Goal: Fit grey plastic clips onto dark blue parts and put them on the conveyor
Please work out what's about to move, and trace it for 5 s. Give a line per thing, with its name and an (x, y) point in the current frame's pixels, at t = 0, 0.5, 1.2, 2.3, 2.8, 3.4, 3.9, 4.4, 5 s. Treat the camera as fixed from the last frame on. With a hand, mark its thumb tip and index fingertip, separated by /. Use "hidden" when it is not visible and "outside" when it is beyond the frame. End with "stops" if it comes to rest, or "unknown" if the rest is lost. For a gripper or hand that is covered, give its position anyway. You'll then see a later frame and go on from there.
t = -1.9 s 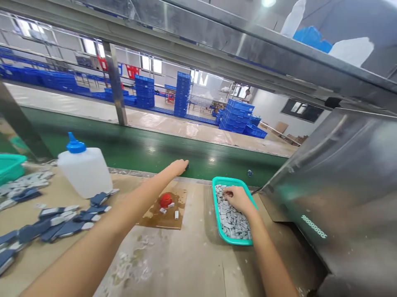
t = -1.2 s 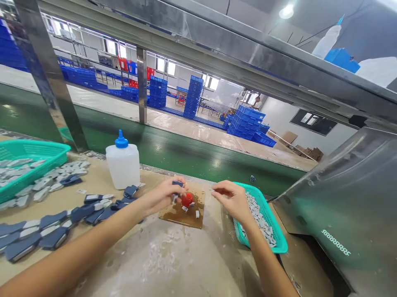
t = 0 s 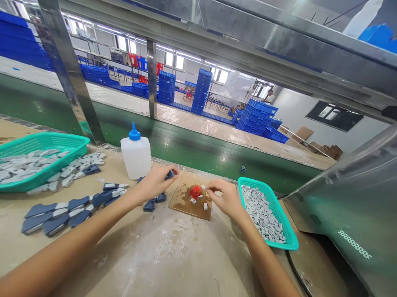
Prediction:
dark blue plastic part: (169, 175) (148, 198) (177, 170) (189, 180) (142, 182) hidden hidden hidden hidden
dark blue plastic part: (243, 170) (243, 170) (243, 170) (243, 170) (243, 170) (243, 170) (194, 148) (173, 173) (164, 167)
small grey plastic clip: hidden hidden hidden hidden hidden hidden hidden (228, 184) (199, 188)
left hand: (179, 179)/(180, 180) (152, 196)/(153, 196) (181, 176)/(183, 167) (197, 191)/(195, 191) (148, 199)/(150, 176) (152, 167)/(158, 160) (186, 152)/(187, 147) (179, 176)/(180, 172) (174, 168)/(175, 167)

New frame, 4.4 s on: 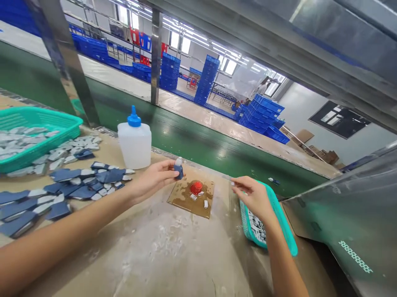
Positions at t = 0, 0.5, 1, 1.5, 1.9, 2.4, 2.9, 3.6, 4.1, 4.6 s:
dark blue plastic part: (179, 169) (172, 160) (174, 162) (168, 167) (176, 169) (182, 181) (185, 186) (177, 177) (44, 164) hidden
small grey plastic clip: (233, 183) (201, 183) (200, 185) (199, 186) (201, 185) (202, 181) (191, 190) hidden hidden hidden
left hand: (182, 171)/(183, 166) (177, 161)/(178, 161) (177, 162)/(176, 162) (178, 172)/(179, 164) (182, 176)/(183, 168) (186, 188)/(184, 180) (190, 191)/(187, 183) (179, 176)/(182, 170) (52, 167)/(42, 161) (147, 160)/(144, 158)
right hand: (236, 186)/(230, 181) (206, 187)/(199, 186) unknown

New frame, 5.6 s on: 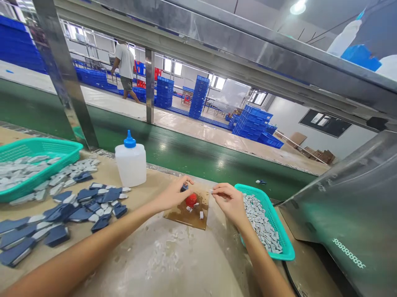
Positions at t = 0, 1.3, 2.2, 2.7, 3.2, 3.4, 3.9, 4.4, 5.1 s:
dark blue plastic part: (184, 186) (177, 181) (185, 185) (156, 183) hidden hidden hidden hidden hidden
dark blue plastic part: (261, 182) (261, 182) (261, 182) (261, 182) (261, 182) (218, 168) (206, 163) (188, 190) (171, 185)
small grey plastic clip: (212, 191) (195, 192) (193, 190) hidden hidden hidden hidden hidden hidden
small grey plastic clip: hidden hidden hidden hidden hidden hidden (252, 194) (205, 193) (195, 192)
left hand: (193, 190)/(194, 187) (185, 188)/(187, 184) (193, 191)/(193, 186) (153, 192)/(160, 176) (180, 192)/(179, 188) (203, 174)/(211, 169) (201, 167)/(204, 164) (208, 193)/(204, 193) (186, 196)/(184, 186)
right hand: (216, 194)/(212, 196) (199, 195)/(193, 199) (195, 196)/(190, 193) (249, 198)/(243, 190) (247, 207)/(245, 209) (250, 201)/(246, 201) (253, 191)/(253, 194) (202, 194)/(208, 197) (199, 195)/(195, 197)

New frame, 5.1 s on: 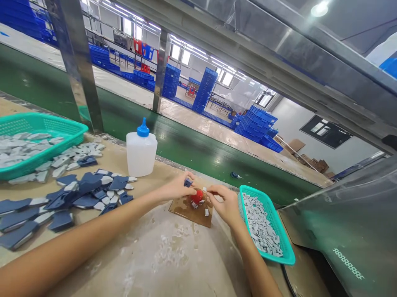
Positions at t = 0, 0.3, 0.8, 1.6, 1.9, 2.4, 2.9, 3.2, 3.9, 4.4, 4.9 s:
dark blue plastic part: (188, 182) (185, 180) (189, 180) (197, 189) (199, 186) hidden hidden hidden (145, 187) stops
dark blue plastic part: (235, 175) (235, 175) (235, 175) (235, 175) (235, 175) (235, 175) (219, 166) (210, 161) (208, 186) (203, 179) (197, 178)
small grey plastic clip: hidden hidden hidden hidden hidden hidden hidden (250, 198) (214, 193) (208, 190) (201, 194)
left hand: (196, 193)/(193, 182) (190, 188)/(188, 182) (194, 186)/(194, 182) (200, 196)/(201, 193) (207, 191)/(204, 189) (156, 187)/(165, 184) unknown
right hand: (209, 193)/(204, 195) (206, 197)/(200, 198) (205, 198)/(199, 200) (206, 196)/(201, 194) (204, 197)/(201, 195) (254, 210)/(247, 203) (253, 206)/(247, 204) (254, 202)/(249, 197) (216, 193)/(212, 195) (214, 192)/(207, 194) (206, 197)/(200, 200)

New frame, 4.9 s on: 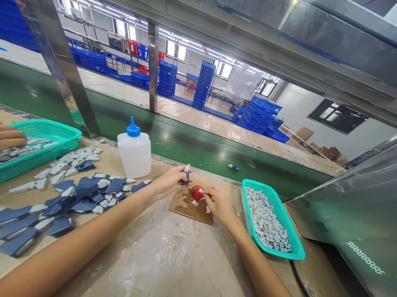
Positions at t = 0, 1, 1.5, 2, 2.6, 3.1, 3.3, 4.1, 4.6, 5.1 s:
dark blue plastic part: (186, 175) (199, 181) (187, 162) (177, 145) (177, 145) hidden hidden hidden hidden hidden
dark blue plastic part: (233, 167) (233, 167) (233, 167) (204, 156) (207, 161) (214, 180) (208, 180) (191, 166) (198, 167) (207, 175)
small grey plastic clip: hidden hidden hidden hidden hidden (227, 183) (222, 188) (201, 190) (201, 192) (212, 181)
left hand: (189, 179)/(192, 173) (203, 187)/(204, 175) (180, 155)/(189, 145) (199, 161)/(202, 156) (204, 158)/(207, 153) (227, 184)/(224, 183) (224, 188)/(217, 189) (196, 170)/(197, 161) (202, 172)/(201, 165) (212, 180)/(210, 176)
right hand: (206, 193)/(200, 196) (205, 191)/(200, 187) (257, 182)/(255, 172) (257, 201)/(249, 196) (257, 201)/(248, 197) (229, 185)/(225, 182) (220, 189)/(222, 189) (206, 193)/(199, 194) (207, 194)/(200, 194) (218, 183)/(213, 180)

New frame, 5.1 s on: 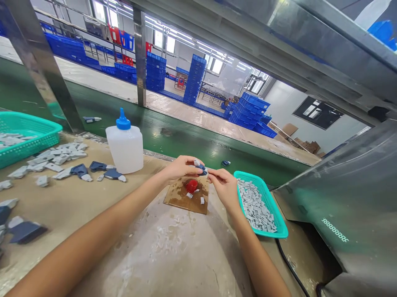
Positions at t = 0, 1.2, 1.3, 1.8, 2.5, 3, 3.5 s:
dark blue plastic part: (200, 167) (170, 147) (169, 146) (169, 146) hidden hidden hidden
dark blue plastic part: (226, 163) (226, 163) (226, 163) (213, 161) (173, 171) (170, 160) (181, 165)
small grey plastic clip: hidden hidden hidden (229, 170) (203, 176) (197, 181) (195, 184)
left hand: (205, 172)/(204, 168) (195, 154)/(199, 142) (204, 156)/(207, 149) (216, 154)/(216, 158) (207, 178)/(196, 167) (185, 168)/(185, 163) (191, 168)/(189, 163)
right hand: (211, 174)/(206, 172) (250, 193)/(243, 193) (250, 192)/(244, 192) (235, 171)/(232, 171) (207, 179)/(203, 180) (203, 181)/(198, 184) (200, 184)/(194, 188)

